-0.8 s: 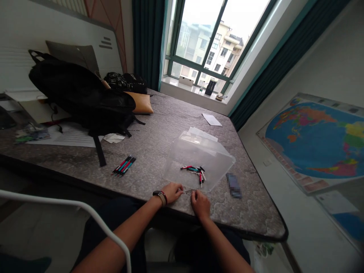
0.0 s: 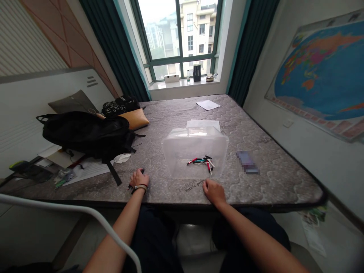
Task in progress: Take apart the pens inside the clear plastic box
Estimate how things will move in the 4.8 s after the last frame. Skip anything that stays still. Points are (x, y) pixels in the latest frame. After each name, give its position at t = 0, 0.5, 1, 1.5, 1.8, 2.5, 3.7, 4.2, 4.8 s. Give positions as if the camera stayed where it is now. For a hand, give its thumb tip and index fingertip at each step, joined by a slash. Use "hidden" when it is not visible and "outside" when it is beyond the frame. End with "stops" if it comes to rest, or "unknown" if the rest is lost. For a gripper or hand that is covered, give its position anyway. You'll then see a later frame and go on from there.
teal pen: (138, 177) (143, 177) (191, 185) (193, 185) (195, 184) (194, 186) (188, 181) (188, 181) (191, 186)
left hand: (146, 174)/(143, 170) (148, 178)/(147, 173) (189, 188)/(193, 185) (194, 188)/(193, 186) (194, 184)/(194, 187) (194, 187)/(193, 190) (188, 181)/(189, 185) (188, 180)/(189, 185) (192, 189)/(193, 184)
right hand: (205, 183)/(207, 187) (206, 183)/(207, 187) (199, 180)/(200, 192) (194, 182)/(197, 190) (195, 181)/(198, 190) (195, 183)/(197, 190) (196, 183)/(200, 188) (202, 177)/(201, 177) (196, 181)/(199, 188)

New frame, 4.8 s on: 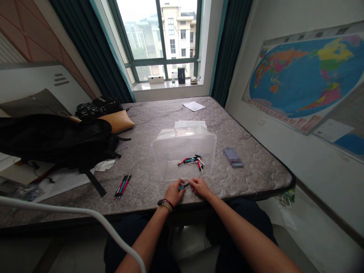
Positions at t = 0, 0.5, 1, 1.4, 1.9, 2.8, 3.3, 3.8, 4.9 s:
left hand: (184, 189)/(185, 184) (186, 186)/(186, 186) (186, 186)/(187, 191) (187, 187)/(187, 191) (188, 187)/(188, 188) (188, 186)/(190, 184) (187, 186)/(187, 187) (188, 188)/(187, 189) (183, 187)/(185, 188)
right hand: (188, 180)/(192, 187) (190, 178)/(192, 187) (189, 179)/(191, 187) (189, 180)/(191, 188) (190, 177)/(194, 188) (189, 179)/(191, 186) (187, 183)/(190, 184) (187, 184)/(191, 184) (190, 180)/(192, 179)

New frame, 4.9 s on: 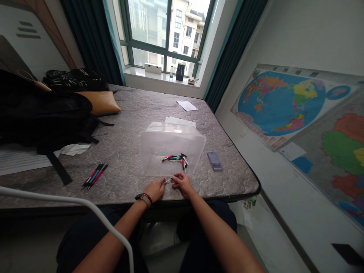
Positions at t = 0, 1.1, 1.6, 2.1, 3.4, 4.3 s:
teal pen: (167, 181) (160, 179) (163, 181) (160, 178) (167, 184) (150, 175)
white pen refill: hidden hidden hidden hidden (177, 178) (179, 167)
left hand: (164, 183)/(165, 185) (164, 178)/(163, 183) (167, 180)/(166, 185) (163, 177)/(164, 182) (171, 185)/(172, 189) (153, 169)/(155, 172)
right hand: (173, 178)/(174, 177) (173, 179)/(179, 178) (175, 175)/(174, 179) (174, 178)/(177, 182) (176, 177)/(176, 179) (178, 176)/(179, 171)

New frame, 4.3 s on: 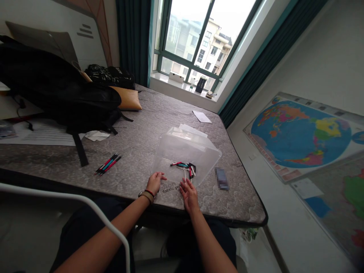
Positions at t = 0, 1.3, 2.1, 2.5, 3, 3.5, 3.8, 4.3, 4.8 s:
teal pen: (159, 177) (168, 181) (176, 182) (176, 186) (171, 186) (184, 173) (178, 168) stops
left hand: (163, 172)/(164, 175) (164, 176)/(164, 177) (170, 179)/(169, 183) (176, 173)/(174, 182) (185, 170)/(182, 174) (185, 174)/(184, 173) (183, 167)/(182, 170) (183, 169)/(179, 173) (184, 167)/(180, 172)
right hand: (185, 184)/(186, 179) (178, 184)/(174, 189) (183, 182)/(181, 187) (181, 182)/(179, 188) (178, 182)/(176, 189) (187, 175)/(183, 176) (185, 173)/(181, 179) stops

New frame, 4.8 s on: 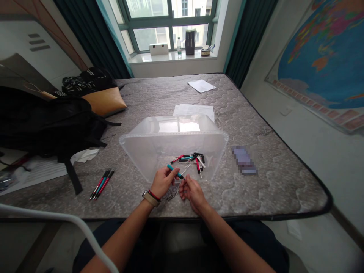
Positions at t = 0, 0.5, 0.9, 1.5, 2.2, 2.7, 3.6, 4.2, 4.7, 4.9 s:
teal pen: (176, 171) (176, 172) (177, 173) (181, 170) (167, 167) (175, 169) (174, 172) (169, 163) (165, 164) (165, 163)
left hand: (179, 169)/(178, 175) (179, 167)/(178, 174) (180, 168)/(177, 178) (184, 171)/(185, 170) (171, 164)/(172, 166) (175, 166)/(181, 171) (175, 167)/(175, 170) (169, 164)/(169, 162) (166, 162)/(166, 161) (164, 162)/(165, 160)
right hand: (188, 174)/(181, 184) (188, 174)/(180, 185) (187, 176)/(184, 186) (192, 173)/(188, 182) (172, 194)/(180, 199) (194, 168)/(190, 161) (186, 175)/(182, 176) (177, 188)/(174, 183) (181, 177)/(180, 175) (173, 185)/(175, 188)

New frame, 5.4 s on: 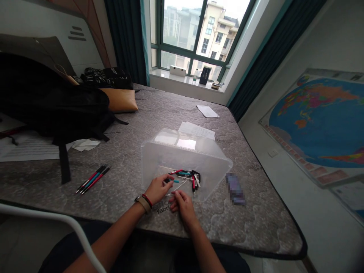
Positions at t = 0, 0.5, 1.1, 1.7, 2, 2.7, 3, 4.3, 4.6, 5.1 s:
black pen: (89, 180) (89, 180) (89, 180) (89, 180) (89, 180) (97, 174) (112, 171) (172, 197) (175, 194) (176, 196)
left hand: (175, 182)/(175, 180) (175, 188)/(178, 187) (182, 192)/(178, 199) (153, 197)/(149, 202) (112, 168)/(112, 174) (112, 173)/(115, 167) (118, 172)/(119, 169) (174, 202)/(176, 194) (173, 195)/(173, 194) (175, 197)/(175, 197)
right hand: (176, 192)/(172, 194) (170, 199)/(169, 202) (167, 206)/(167, 201) (167, 206)/(165, 205) (167, 206)/(165, 206) (168, 207)/(166, 206) (168, 207)/(166, 206) (178, 195)/(176, 202) (182, 189)/(176, 203) (179, 193)/(178, 202)

